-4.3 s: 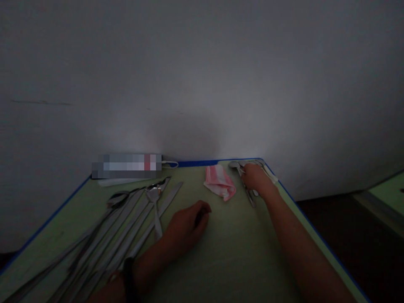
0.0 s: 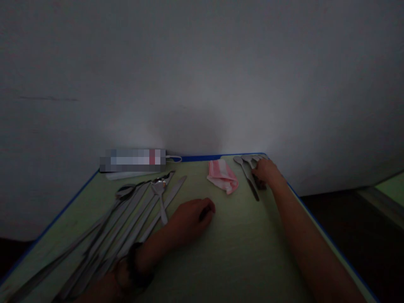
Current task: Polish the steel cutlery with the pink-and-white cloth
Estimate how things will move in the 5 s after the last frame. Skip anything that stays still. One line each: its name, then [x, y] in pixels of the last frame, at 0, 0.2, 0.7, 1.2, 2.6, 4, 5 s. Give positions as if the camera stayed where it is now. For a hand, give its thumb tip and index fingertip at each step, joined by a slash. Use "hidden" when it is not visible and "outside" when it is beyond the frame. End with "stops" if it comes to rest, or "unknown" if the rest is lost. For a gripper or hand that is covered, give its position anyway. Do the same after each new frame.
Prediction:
pink-and-white cloth: [222, 176] [222, 176] [222, 176] [211, 172] [209, 178] [207, 178] [208, 170]
square-tipped steel spoon: [161, 200] [161, 200] [161, 200] [161, 209] [171, 200] [196, 183] [197, 188]
left hand: [210, 213]/[213, 215] [210, 212]/[213, 215] [199, 200]/[201, 198] [170, 208]/[164, 207] [175, 204]/[169, 214] [196, 195]/[200, 193] [198, 197]/[198, 205]
right hand: [253, 170]/[257, 170] [251, 170]/[257, 169] [238, 164]/[243, 163] [206, 183]/[210, 180] [227, 164]/[224, 166] [217, 168]/[211, 166] [220, 167]/[212, 172]

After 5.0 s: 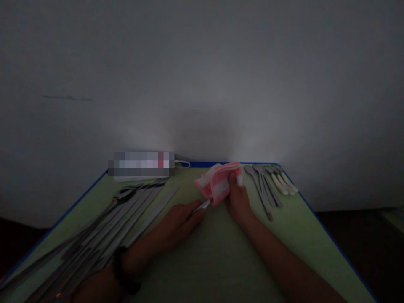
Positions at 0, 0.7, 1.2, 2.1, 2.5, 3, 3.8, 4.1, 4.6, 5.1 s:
pink-and-white cloth: [219, 181] [223, 178] [220, 177] [215, 181] [215, 184] [215, 185] [217, 185] [210, 190] [221, 182] [226, 175]
square-tipped steel spoon: [206, 204] [208, 200] [207, 201] [205, 204] [205, 205] [206, 203] [206, 201] [215, 191] [210, 194] [206, 185]
left hand: [205, 210]/[204, 218] [205, 210]/[203, 218] [205, 210]/[202, 219] [206, 211]/[203, 217] [205, 212]/[201, 220] [205, 211]/[202, 219] [205, 206]/[210, 206] [204, 206]/[208, 206] [205, 207]/[205, 216] [199, 197]/[201, 207]
right hand: [231, 178]/[222, 182] [236, 174]/[229, 178] [229, 176]/[224, 176] [226, 176]/[224, 171] [223, 178]/[220, 173] [222, 182]/[222, 171] [231, 180]/[221, 191] [223, 182]/[212, 187] [231, 175]/[228, 173] [236, 174]/[231, 164]

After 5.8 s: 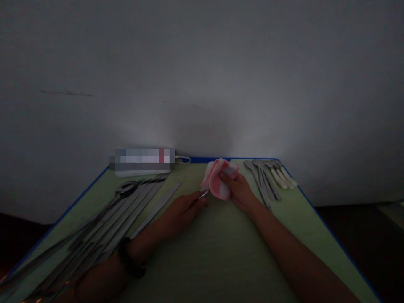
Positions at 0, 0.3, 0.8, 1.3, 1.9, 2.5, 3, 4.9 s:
pink-and-white cloth: [218, 178] [221, 173] [225, 171] [214, 176] [224, 171] [219, 174] [209, 177] hidden
square-tipped steel spoon: [207, 192] [208, 186] [216, 191] [212, 188] [215, 189] [214, 191] [211, 181] [210, 191]
left hand: [205, 201]/[207, 207] [203, 195]/[205, 203] [209, 209]/[205, 219] [206, 204]/[207, 206] [205, 205]/[199, 219] [208, 204]/[207, 211] [205, 199]/[210, 202] [206, 201]/[211, 199]
right hand: [222, 176]/[219, 173] [229, 168]/[226, 165] [232, 166]/[229, 164] [222, 173]/[217, 177] [230, 167]/[226, 168] [225, 172]/[219, 180] [209, 189]/[208, 179] unknown

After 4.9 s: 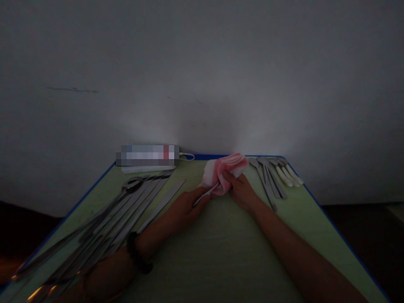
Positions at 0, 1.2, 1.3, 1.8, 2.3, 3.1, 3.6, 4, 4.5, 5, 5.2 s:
pink-and-white cloth: hidden [222, 172] [223, 172] [231, 170] [222, 169] [221, 171] [227, 168] [225, 169] [227, 168] [213, 177] [220, 173]
left hand: [210, 197]/[215, 196] [211, 199]/[212, 200] [211, 198]/[213, 200] [210, 200]/[210, 213] [211, 202]/[209, 212] [212, 207]/[209, 213] [212, 207]/[205, 220] [211, 203]/[208, 213] [213, 203]/[207, 216] [210, 198]/[207, 211] [211, 200]/[208, 211]

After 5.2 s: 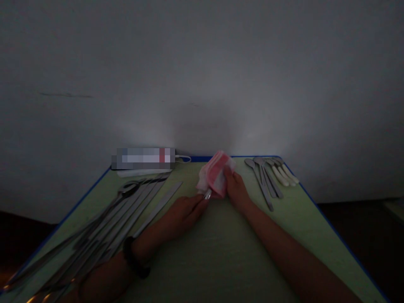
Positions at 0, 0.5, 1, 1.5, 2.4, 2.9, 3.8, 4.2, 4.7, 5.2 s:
pink-and-white cloth: [216, 174] [221, 169] [221, 170] [216, 172] [222, 171] [218, 172] [233, 168] [214, 178] [228, 170] [227, 169]
square-tipped steel spoon: [210, 190] [213, 190] [212, 188] [213, 188] [209, 184] [211, 190] [216, 187] [217, 182] [218, 191] [218, 187]
left hand: [208, 202]/[205, 213] [210, 207]/[203, 219] [209, 205]/[204, 215] [207, 201]/[208, 205] [202, 193]/[199, 207] [206, 199]/[206, 204] [205, 199]/[202, 209] [209, 204]/[204, 217] [211, 210]/[205, 222] [207, 202]/[208, 213]
right hand: [225, 168]/[219, 177] [227, 167]/[222, 165] [228, 166]/[223, 165] [220, 171]/[216, 176] [225, 169]/[223, 166] [224, 170]/[219, 167] [241, 164]/[228, 170] [217, 180]/[209, 193] [232, 165]/[228, 168] [231, 167]/[228, 167]

